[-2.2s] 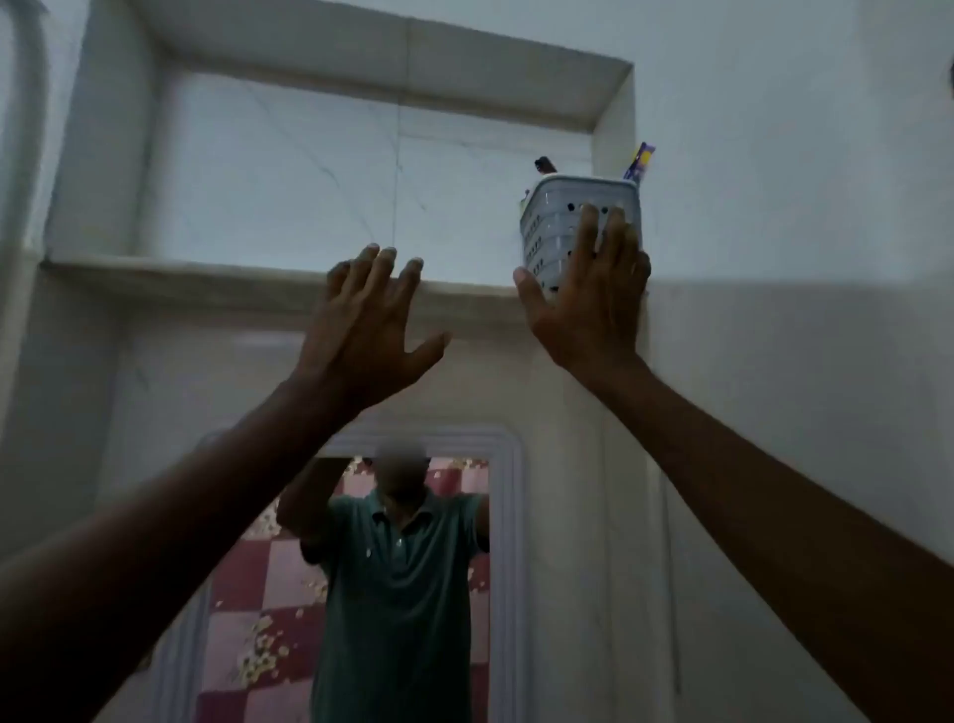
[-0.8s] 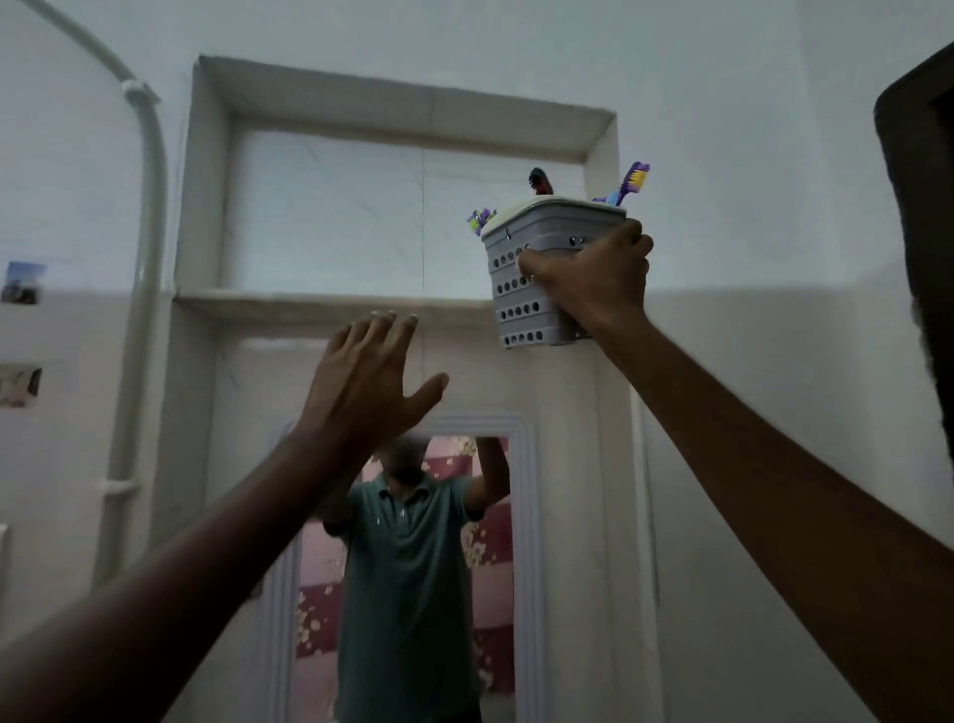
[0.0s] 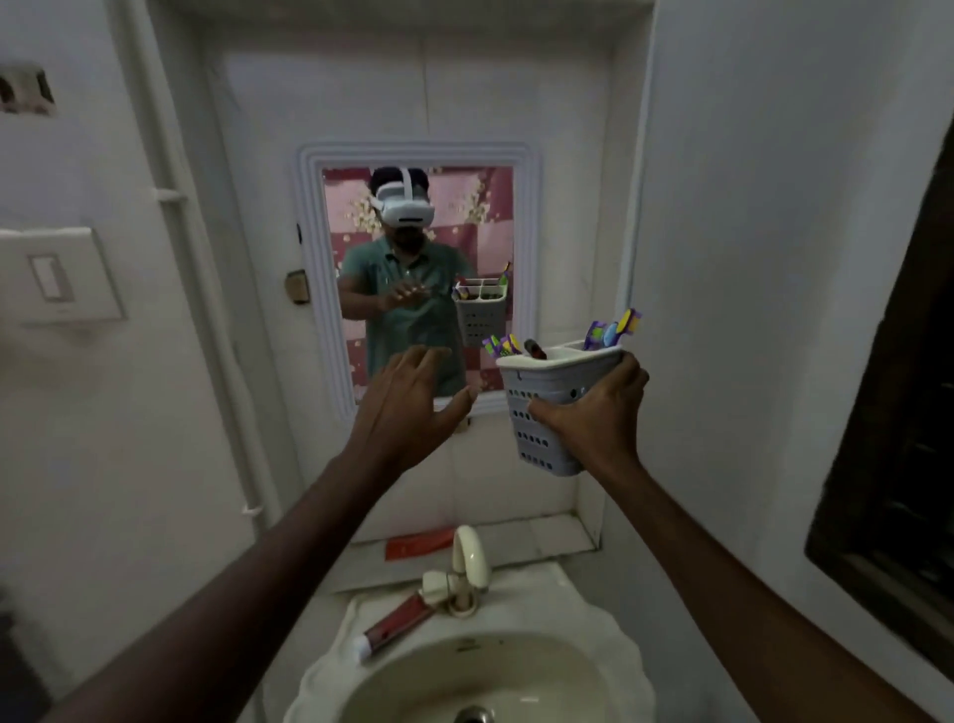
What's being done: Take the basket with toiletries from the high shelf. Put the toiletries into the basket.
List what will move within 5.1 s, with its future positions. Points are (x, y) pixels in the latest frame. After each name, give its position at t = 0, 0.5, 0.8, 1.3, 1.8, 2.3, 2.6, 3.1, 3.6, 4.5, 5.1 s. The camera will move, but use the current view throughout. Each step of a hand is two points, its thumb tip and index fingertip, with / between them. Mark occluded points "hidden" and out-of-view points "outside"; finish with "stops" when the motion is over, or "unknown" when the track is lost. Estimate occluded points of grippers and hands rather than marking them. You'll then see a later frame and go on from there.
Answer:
gray perforated toothbrush basket: (560, 405) (546, 513) (540, 544) (533, 563) stops
red and blue toothpaste tube with white cap: (395, 625) (395, 625) (395, 625) (395, 625) (414, 606) (414, 487) (495, 513) (504, 540) (513, 564) (524, 563) (531, 577)
flat orange-red tube: (422, 543) (422, 543) (422, 543) (422, 543) (422, 543) (422, 543) (422, 543) (422, 543) (422, 543) (422, 543) (439, 529)
left hand: (472, 387)/(445, 351) (495, 495)/(483, 473) (491, 516)/(484, 500) (445, 514)/(444, 508) (420, 619)/(404, 599) (426, 478)/(409, 462) (513, 483)/(512, 489) (525, 567)/(519, 546) (527, 548)/(521, 528) (528, 544)/(532, 528) (435, 555)/(428, 526)
right hand: (527, 399)/(605, 360) (508, 523)/(581, 495) (503, 566)/(575, 540) (499, 593)/(566, 574) (497, 592)/(565, 573) (496, 591)/(563, 570) (498, 585)/(562, 564) (501, 589)/(566, 574) (501, 588)/(567, 569) (500, 593)/(564, 567) (499, 601)/(564, 576)

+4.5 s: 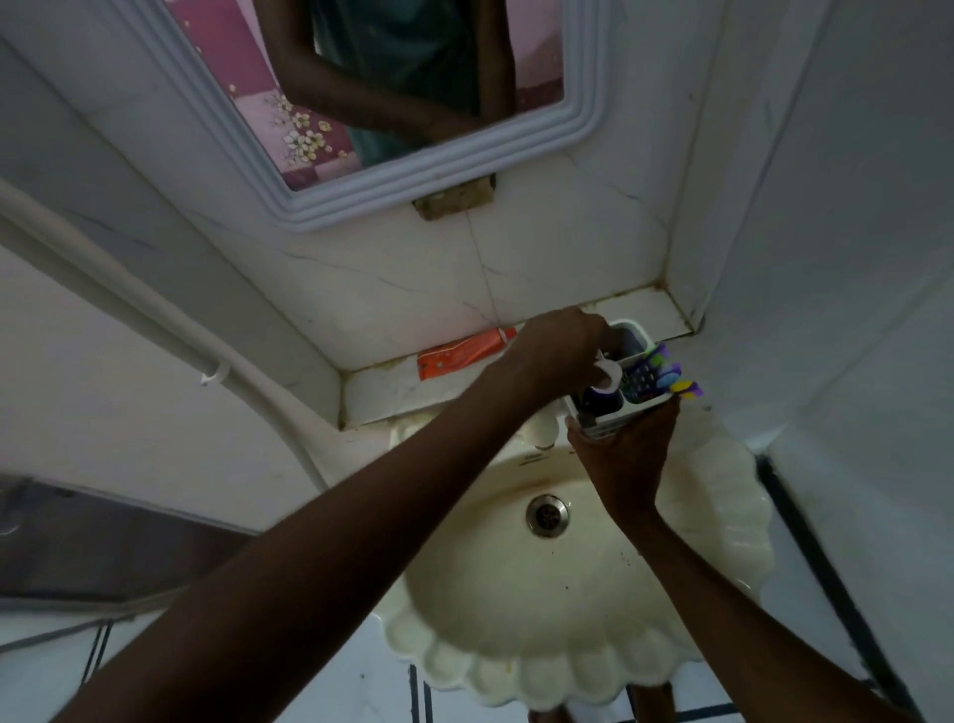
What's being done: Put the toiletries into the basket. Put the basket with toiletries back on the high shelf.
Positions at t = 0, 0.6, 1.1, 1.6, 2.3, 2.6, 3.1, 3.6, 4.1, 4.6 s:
gray perforated toothbrush basket: (620, 385) (613, 381) (614, 382) (611, 381) (617, 382) (625, 350) outside hidden hidden hidden
red and blue toothpaste tube with white cap: (601, 392) (603, 392) (603, 392) (603, 389) (604, 387) (621, 347) hidden hidden hidden hidden
flat orange-red tube: (464, 353) (472, 341) (476, 335) (540, 294) (625, 324) (628, 281) hidden hidden hidden hidden
left hand: (606, 369)/(610, 342) (478, 373)/(463, 337) (469, 353)/(466, 342) (545, 269)/(545, 272) (609, 303)/(619, 288) (552, 251)/(556, 232) outside unknown
right hand: (567, 419)/(657, 382) (566, 426)/(654, 389) (566, 426)/(654, 390) (565, 421)/(655, 389) (572, 421)/(655, 382) (580, 394)/(686, 337) outside unknown

